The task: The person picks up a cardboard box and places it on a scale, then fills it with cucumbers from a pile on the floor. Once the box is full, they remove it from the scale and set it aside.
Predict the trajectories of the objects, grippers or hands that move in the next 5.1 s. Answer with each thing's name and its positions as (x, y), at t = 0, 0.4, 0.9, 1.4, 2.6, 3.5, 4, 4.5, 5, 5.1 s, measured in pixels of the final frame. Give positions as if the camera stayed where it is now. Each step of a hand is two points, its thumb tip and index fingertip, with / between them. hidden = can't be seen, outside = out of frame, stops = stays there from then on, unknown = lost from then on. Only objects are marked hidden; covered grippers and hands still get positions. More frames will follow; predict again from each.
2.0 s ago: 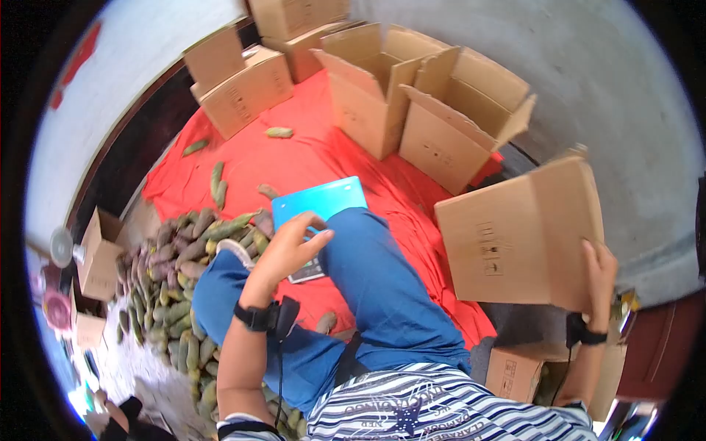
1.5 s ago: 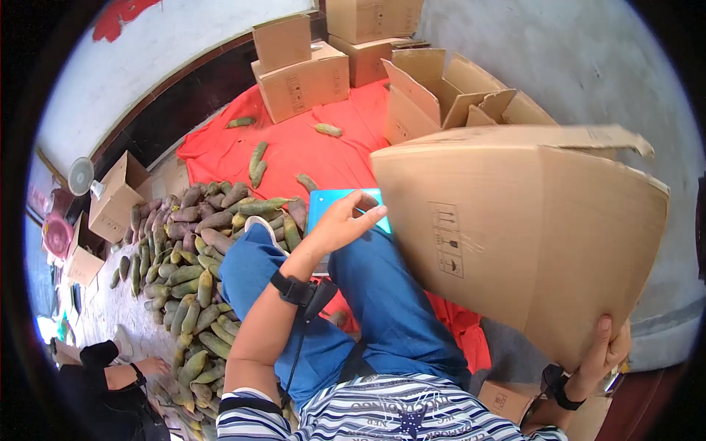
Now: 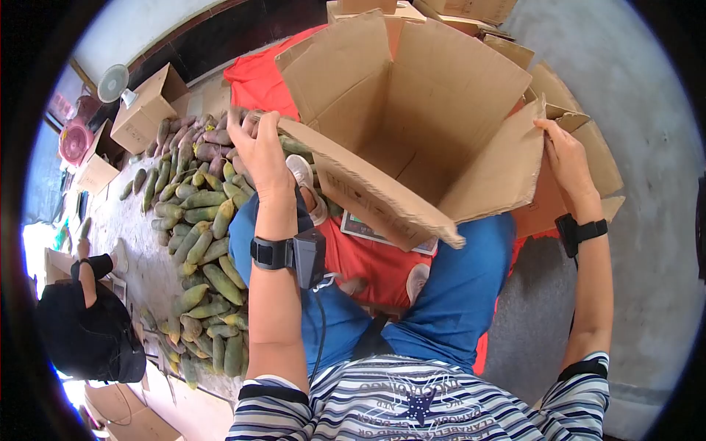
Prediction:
open cardboard box: (408, 138) (415, 137) (424, 136) (435, 134) (438, 133) (438, 133) (440, 132) stops
green cucumber: hidden hidden hidden hidden (231, 356) (274, 75) hidden hidden hidden hidden
left hand: (274, 110)/(247, 102) (297, 115)/(304, 114) (320, 113)/(332, 132) (329, 108)/(313, 111) (230, 322)/(238, 331) (244, 127)/(233, 99) (382, 109)/(376, 86) (257, 311)/(249, 307) (263, 309)/(267, 319) (264, 308)/(267, 318)
right hand: (546, 135)/(539, 123) (555, 124)/(545, 111) (545, 129)/(539, 113) (554, 116)/(557, 100) (290, 215)/(297, 208) (412, 209)/(409, 181) (490, 179)/(500, 176) (496, 168)/(504, 158) (495, 167)/(506, 161) (496, 168)/(507, 164)

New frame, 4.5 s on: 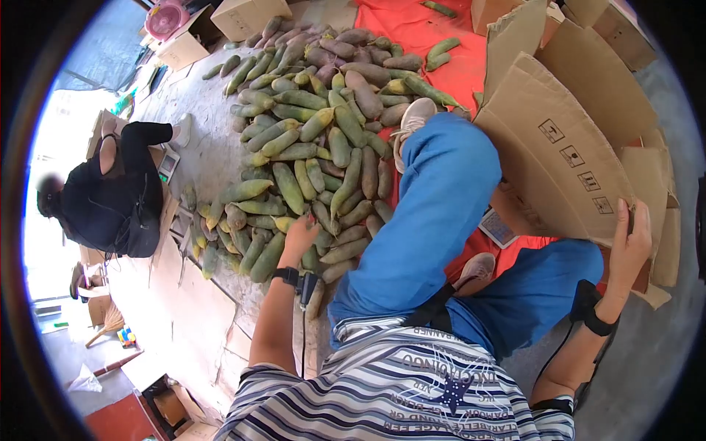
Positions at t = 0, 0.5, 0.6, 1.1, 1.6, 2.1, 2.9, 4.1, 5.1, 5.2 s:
open cardboard box: (574, 143) (578, 143) (578, 146) (575, 142) (580, 130) (578, 135) (571, 151) (566, 144) stops
dark green cucumber with yellow tip: (290, 226) (298, 225) (298, 225) (318, 221) (532, 45) hidden hidden (570, 155) stops
left hand: (318, 227)/(310, 220) (319, 228)/(318, 239) (320, 227)/(318, 238) (313, 219)/(321, 225) (516, 86)/(492, 18) (472, 126)/(472, 100) (274, 257)/(262, 238) (304, 222)/(277, 206) (535, 117)/(537, 69) (554, 123)/(579, 84)
right hand: (625, 204)/(631, 200) (624, 203)/(630, 203) (624, 204)/(630, 205) (622, 209)/(627, 208) (620, 216)/(626, 212) (623, 217)/(628, 214) (625, 218)/(634, 217) (615, 225)/(621, 222) (615, 233)/(620, 231) (614, 238)/(618, 236)

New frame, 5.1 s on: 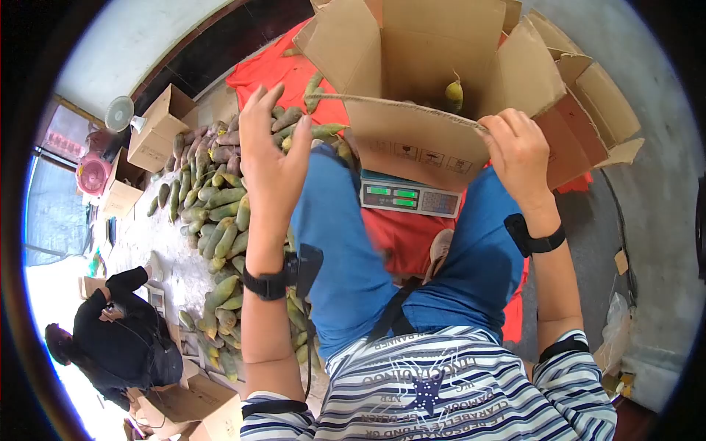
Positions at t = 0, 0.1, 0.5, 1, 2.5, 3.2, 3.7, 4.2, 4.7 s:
open cardboard box: (430, 94) (431, 92) (429, 95) (437, 88) (449, 97) (449, 97) (452, 85) (477, 87) (463, 101)
plump green cucumber: hidden hidden hidden hidden (268, 216) (274, 198) (360, 17) hidden hidden
left hand: (305, 120)/(279, 89) (329, 107)/(315, 65) (365, 131)/(354, 128) (291, 156)/(280, 136) (281, 221)/(267, 228) (278, 214)/(277, 205) (372, 35)/(333, 17) (298, 98)/(280, 82) (259, 217)/(245, 208)
right hand: (487, 133)/(489, 127) (491, 138)/(492, 133) (508, 148)/(510, 143) (508, 102)/(512, 95) (326, 177)/(314, 167) (341, 172)/(333, 166) (510, 72)/(514, 44) (512, 107)/(524, 99) (517, 113)/(526, 103)

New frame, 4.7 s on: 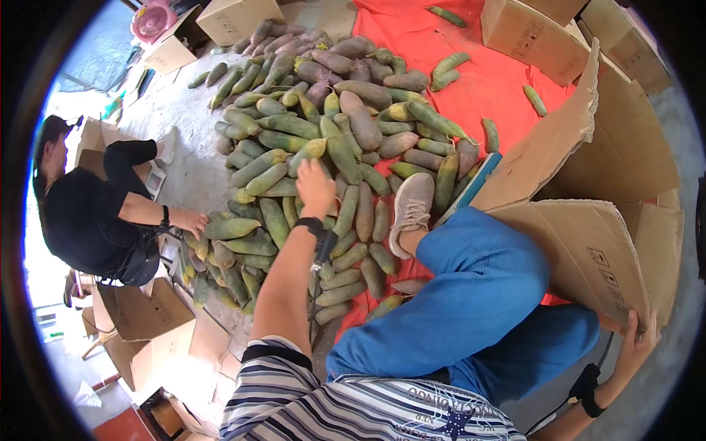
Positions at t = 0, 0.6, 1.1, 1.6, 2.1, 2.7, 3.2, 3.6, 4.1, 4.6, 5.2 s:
open cardboard box: (579, 198) (582, 218) (587, 202) (593, 199) (607, 198) (587, 202) (585, 204) (594, 205) (582, 192) (593, 203) (583, 207)
short yellow-green cucumber: (307, 155) (310, 152) (348, 215) (376, 193) hidden hidden hidden hidden hidden hidden hidden
long light green cucumber: (275, 222) (275, 222) (275, 222) (275, 222) (275, 222) (275, 222) (275, 220) (294, 245) (349, 171) (566, 227) (566, 227)
left hand: (325, 179)/(313, 160) (316, 162)/(305, 146) (349, 232)/(342, 206) (410, 213)/(356, 165) (639, 282)/(657, 237) (310, 241)/(290, 230) (288, 234)/(279, 246) (305, 252)/(306, 264) (361, 262)/(357, 235) (501, 240)/(493, 211) (359, 189)/(343, 185)
right hand: (632, 314)/(640, 306) (639, 318)/(652, 307) (634, 318)/(646, 315) (623, 328)/(629, 331) (617, 333)/(624, 334) (621, 328)/(626, 326) (630, 326)/(634, 325) (624, 327)/(629, 330) (619, 331)/(625, 335) (615, 335)/(621, 336) (615, 336)/(623, 331)

